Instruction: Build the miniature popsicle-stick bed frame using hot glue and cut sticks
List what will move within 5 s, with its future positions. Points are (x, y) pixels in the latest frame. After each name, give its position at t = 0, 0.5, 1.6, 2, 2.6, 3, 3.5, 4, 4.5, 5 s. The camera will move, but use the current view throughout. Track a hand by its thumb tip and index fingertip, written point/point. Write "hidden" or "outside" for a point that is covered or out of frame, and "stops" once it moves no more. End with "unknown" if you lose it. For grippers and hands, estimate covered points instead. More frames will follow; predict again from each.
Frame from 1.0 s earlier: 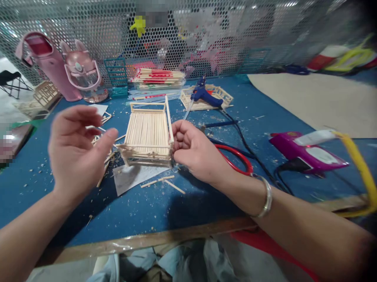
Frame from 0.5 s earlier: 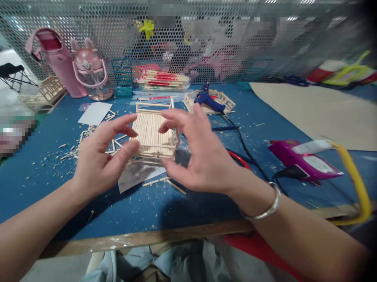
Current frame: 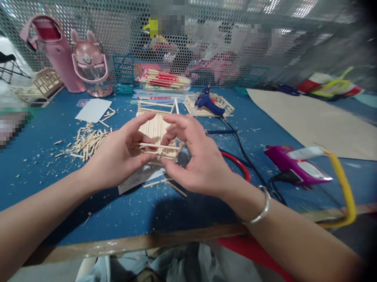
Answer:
miniature wooden stick bed frame: (156, 132) (156, 132) (156, 131) (158, 132) (156, 134) (152, 117) (159, 117) (155, 120) stops
gray sandpaper piece: (141, 177) (141, 177) (141, 177) (141, 177) (141, 177) (147, 169) (148, 173) (148, 173) (145, 171) (153, 160)
thin wooden rail stick: (159, 146) (160, 146) (159, 146) (160, 146) (150, 147) (148, 130) (152, 130) (149, 132) (102, 151) hidden
left hand: (155, 156)/(156, 113) (157, 153)/(157, 114) (158, 153)/(157, 113) (157, 153)/(160, 115) (137, 154)/(138, 143) (138, 133)/(129, 138) (142, 135)/(136, 139) (140, 137)/(135, 142) (111, 129)/(111, 132) (138, 175)/(146, 172)
right hand: (167, 158)/(158, 120) (167, 154)/(160, 120) (168, 148)/(157, 111) (168, 152)/(158, 115) (176, 175)/(185, 168) (177, 159)/(180, 162) (171, 169)/(171, 164) (204, 157)/(210, 152) (179, 174)/(182, 171) (178, 168)/(175, 169)

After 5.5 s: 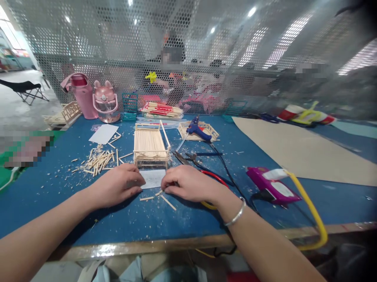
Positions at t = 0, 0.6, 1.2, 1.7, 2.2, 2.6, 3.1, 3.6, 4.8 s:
left hand: (141, 186)/(146, 186) (156, 174)/(160, 180) (155, 181)/(157, 185) (156, 180)/(154, 189) (153, 178)/(152, 185) (149, 182)/(150, 183) (149, 184)/(149, 187) stops
right hand: (165, 190)/(161, 193) (167, 174)/(164, 177) (163, 178)/(165, 177) (165, 175)/(163, 178) (161, 174)/(159, 177) (156, 177)/(157, 181) (157, 179)/(158, 182) (157, 180)/(159, 184) (156, 182)/(158, 186)

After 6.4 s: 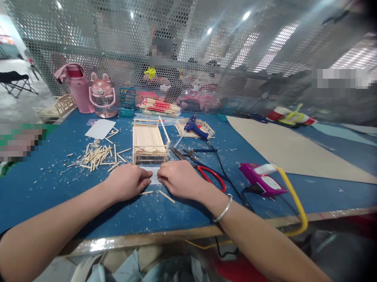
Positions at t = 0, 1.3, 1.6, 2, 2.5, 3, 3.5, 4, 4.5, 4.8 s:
thin wooden rail stick: hidden (154, 152) (157, 149) (155, 155) (160, 145) (159, 150) stops
left hand: (149, 179)/(151, 179) (143, 150)/(140, 131) (153, 152)/(156, 149) (156, 157)/(157, 156) (155, 143)/(153, 149) (160, 153)/(160, 154) (161, 153)/(155, 158) stops
right hand: (161, 177)/(162, 181) (166, 151)/(163, 154) (160, 147)/(161, 151) (157, 157)/(156, 159) (165, 148)/(164, 151) (163, 152)/(162, 156) (163, 154)/(161, 157) (183, 146)/(185, 143) (178, 155)/(174, 155) (177, 155)/(174, 155)

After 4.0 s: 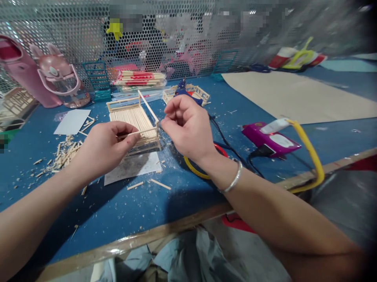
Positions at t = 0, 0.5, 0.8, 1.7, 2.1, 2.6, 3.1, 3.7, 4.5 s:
thin wooden rail stick: (140, 132) (139, 133) (138, 133) (133, 131) (149, 164) (142, 158) (134, 155) (131, 154) hidden
left hand: (140, 135)/(137, 140) (139, 136)/(137, 140) (139, 137)/(137, 140) (131, 143)/(131, 134) (143, 168)/(150, 163) (144, 161)/(149, 153) (139, 153)/(139, 163) (136, 154)/(139, 160) (132, 165)/(134, 166)
right hand: (166, 120)/(167, 116) (162, 134)/(156, 135) (161, 134)/(157, 135) (175, 159)/(172, 160) (165, 163)/(168, 164) (144, 156)/(145, 160) (136, 157)/(130, 154) (134, 153)/(129, 156) (160, 154)/(158, 154)

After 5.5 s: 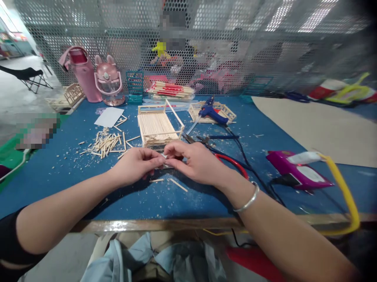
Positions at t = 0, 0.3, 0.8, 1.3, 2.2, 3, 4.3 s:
thin wooden rail stick: (164, 157) (164, 158) hidden hidden hidden hidden (162, 133)
left hand: (167, 159)/(165, 167) (171, 156)/(163, 165) (156, 164)/(160, 165) (156, 165)/(158, 168) (154, 166)/(158, 166) (159, 164)/(158, 166) (169, 137)/(168, 120)
right hand: (166, 161)/(164, 159) (165, 159)/(161, 158) (169, 161)/(170, 165) (172, 162)/(171, 167) (166, 162)/(166, 166) (176, 156)/(174, 159) (170, 138)/(168, 141)

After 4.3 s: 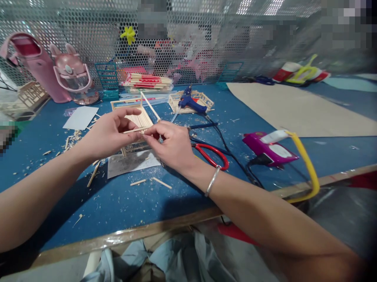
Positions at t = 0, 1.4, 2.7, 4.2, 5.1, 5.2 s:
miniature wooden stick bed frame: (135, 123) (135, 123) (135, 123) (135, 123) (127, 118) (123, 120)
thin wooden rail stick: (137, 130) (142, 130) (140, 130) (146, 129) (120, 114) (116, 116)
left hand: (143, 133)/(142, 114) (146, 134)/(141, 112) (146, 133)/(139, 111) (145, 135)/(140, 112) (123, 124)/(106, 109) (120, 129)/(102, 112)
right hand: (146, 135)/(144, 138) (149, 135)/(148, 130) (148, 132)/(137, 111) (170, 126)/(159, 97) (124, 104)/(130, 110) (114, 107)/(121, 110)

